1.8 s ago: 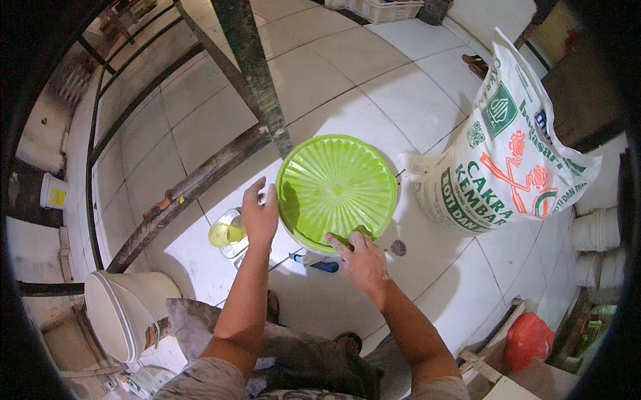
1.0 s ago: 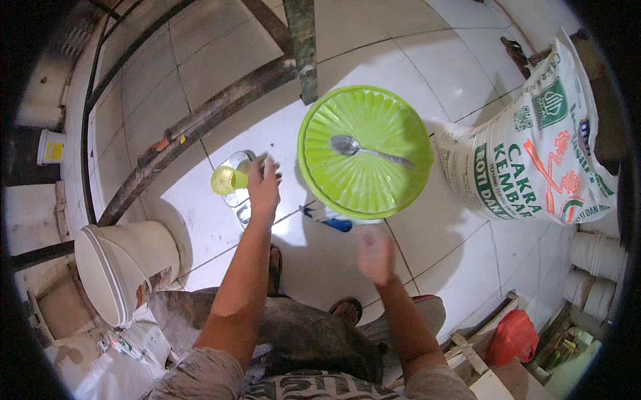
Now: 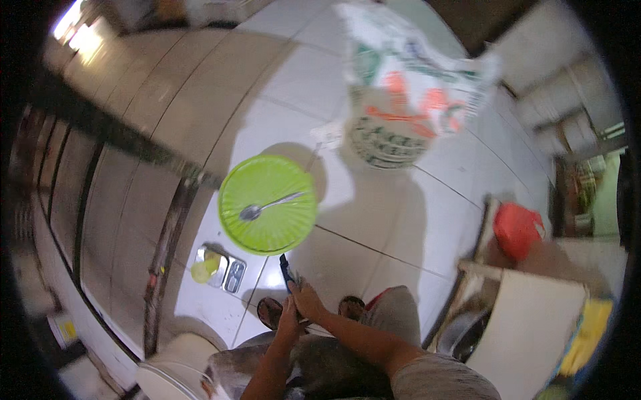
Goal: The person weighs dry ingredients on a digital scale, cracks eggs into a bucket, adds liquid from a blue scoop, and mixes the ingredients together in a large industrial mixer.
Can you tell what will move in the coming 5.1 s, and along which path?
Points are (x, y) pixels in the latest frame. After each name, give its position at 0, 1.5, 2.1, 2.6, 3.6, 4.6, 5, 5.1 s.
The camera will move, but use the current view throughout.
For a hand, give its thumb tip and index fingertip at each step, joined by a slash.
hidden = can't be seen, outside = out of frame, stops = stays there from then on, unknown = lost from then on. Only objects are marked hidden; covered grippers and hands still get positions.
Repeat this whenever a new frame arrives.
blue-handled knife: (287, 274) outside outside outside stops
left hand: (294, 298)/(298, 296) outside outside outside outside unknown
right hand: (288, 285)/(295, 282) outside outside outside outside unknown

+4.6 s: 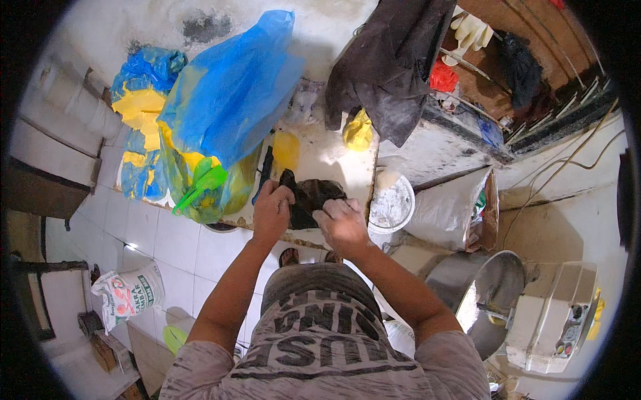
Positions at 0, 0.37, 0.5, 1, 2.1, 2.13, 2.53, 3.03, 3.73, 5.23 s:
black plastic bag of eggs: (312, 201) (316, 205) (317, 203) (315, 208) (311, 208) (311, 208) (321, 210) (336, 312) (255, 389) (262, 382)
left hand: (287, 195)/(288, 193) (295, 211)/(292, 184) (289, 217)/(289, 186) (285, 231)/(283, 193) (275, 220)/(279, 199) (275, 218)/(279, 200) (298, 199)/(301, 200) (314, 286)/(334, 272) (270, 380)/(274, 380) (266, 378)/(272, 381)
right hand: (322, 223)/(319, 216) (336, 227)/(331, 204) (344, 219)/(338, 180) (310, 220)/(311, 207) (334, 220)/(334, 217) (335, 219)/(334, 214) (360, 229)/(365, 222) (331, 327)/(332, 323) (241, 385)/(240, 379) (255, 389)/(258, 390)

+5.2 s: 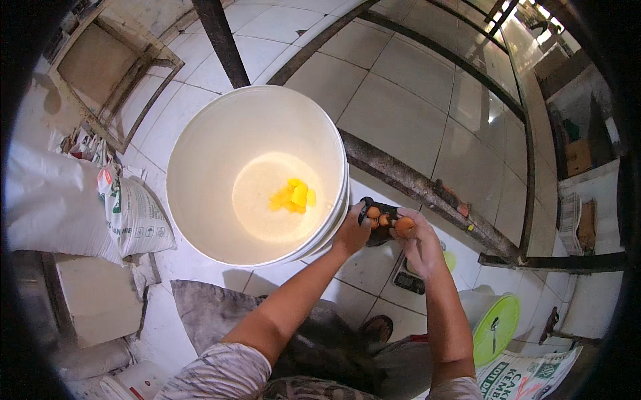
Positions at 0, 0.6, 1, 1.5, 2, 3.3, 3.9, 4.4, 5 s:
black plastic bag of eggs: (381, 223) (345, 240) (345, 240) (345, 240) hidden (377, 223) (352, 237) stops
brown egg: (405, 226) (281, 178) (233, 167) (226, 164) (208, 143) (378, 227) hidden hidden hidden
brown egg: hidden hidden hidden hidden hidden hidden (360, 191) (244, 174) (222, 164)
left hand: (369, 221)/(360, 201) (258, 202)/(256, 154) (222, 179)/(220, 153) (213, 188)/(209, 149) (190, 169)/(183, 131) (354, 248)/(361, 226) (362, 291)/(371, 279) (239, 192)/(236, 158) (216, 192)/(210, 151)
right hand: (409, 220)/(403, 209) (268, 172)/(277, 150) (231, 177)/(228, 152) (228, 175)/(219, 148) (224, 157)/(196, 133) (380, 230)/(386, 226) (354, 208)/(364, 170) (246, 172)/(252, 154) (240, 177)/(221, 145)

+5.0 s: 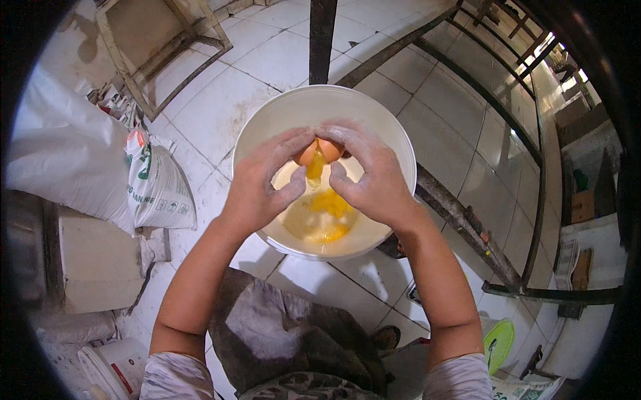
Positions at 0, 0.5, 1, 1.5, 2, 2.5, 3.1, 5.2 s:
black plastic bag of eggs: (393, 246) (393, 246) (393, 246) (390, 243) (407, 237) (392, 245) (392, 245) (403, 233)
brown egg: (319, 151) (349, 130) (440, 233) hidden hidden hidden hidden hidden
brown egg: hidden hidden hidden hidden hidden (413, 185) (321, 167) hidden
left hand: (300, 177)/(309, 135) (303, 154)/(295, 116) (422, 288)/(433, 267) (371, 264)/(377, 249) (389, 258)/(395, 241) (374, 217)/(383, 189) (316, 180)/(313, 149) (416, 234)/(419, 231)
right hand: (336, 168)/(326, 133) (347, 146)/(355, 114) (435, 234)/(440, 228) (392, 251)/(393, 259) (415, 246)/(416, 237) (411, 197)/(415, 169) (329, 180)/(326, 148) (425, 231)/(419, 230)

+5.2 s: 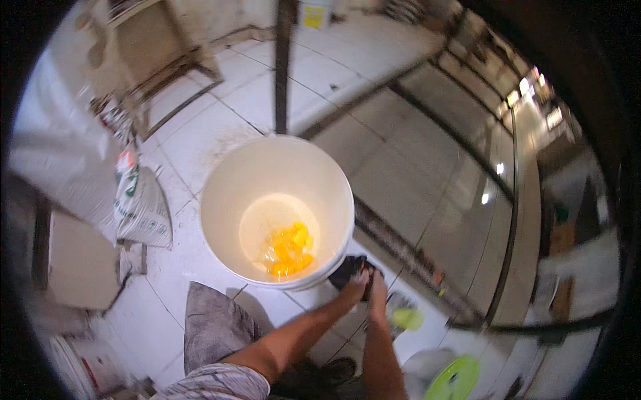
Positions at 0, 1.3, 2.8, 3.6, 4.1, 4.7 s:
black plastic bag of eggs: (352, 274) (349, 296) stops

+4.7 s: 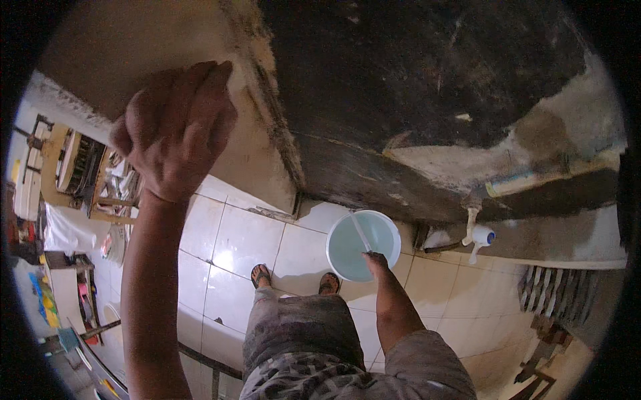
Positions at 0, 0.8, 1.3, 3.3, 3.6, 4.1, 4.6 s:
white water bucket with yellow label: (363, 245) (339, 267) (297, 282) (109, 289) (105, 288) stops
left hand: (216, 95)/(223, 71) (277, 104)/(269, 99) (103, 313)/(98, 309) (97, 342)/(88, 352) (97, 343)/(89, 352) (97, 344)/(88, 352) (102, 351)/(93, 362)
right hand: (360, 254)/(363, 258) (346, 266)/(350, 274) (308, 270)/(312, 277) (120, 283)/(122, 281) (118, 283)/(121, 280) (123, 305)/(128, 306) (65, 257)/(70, 256)

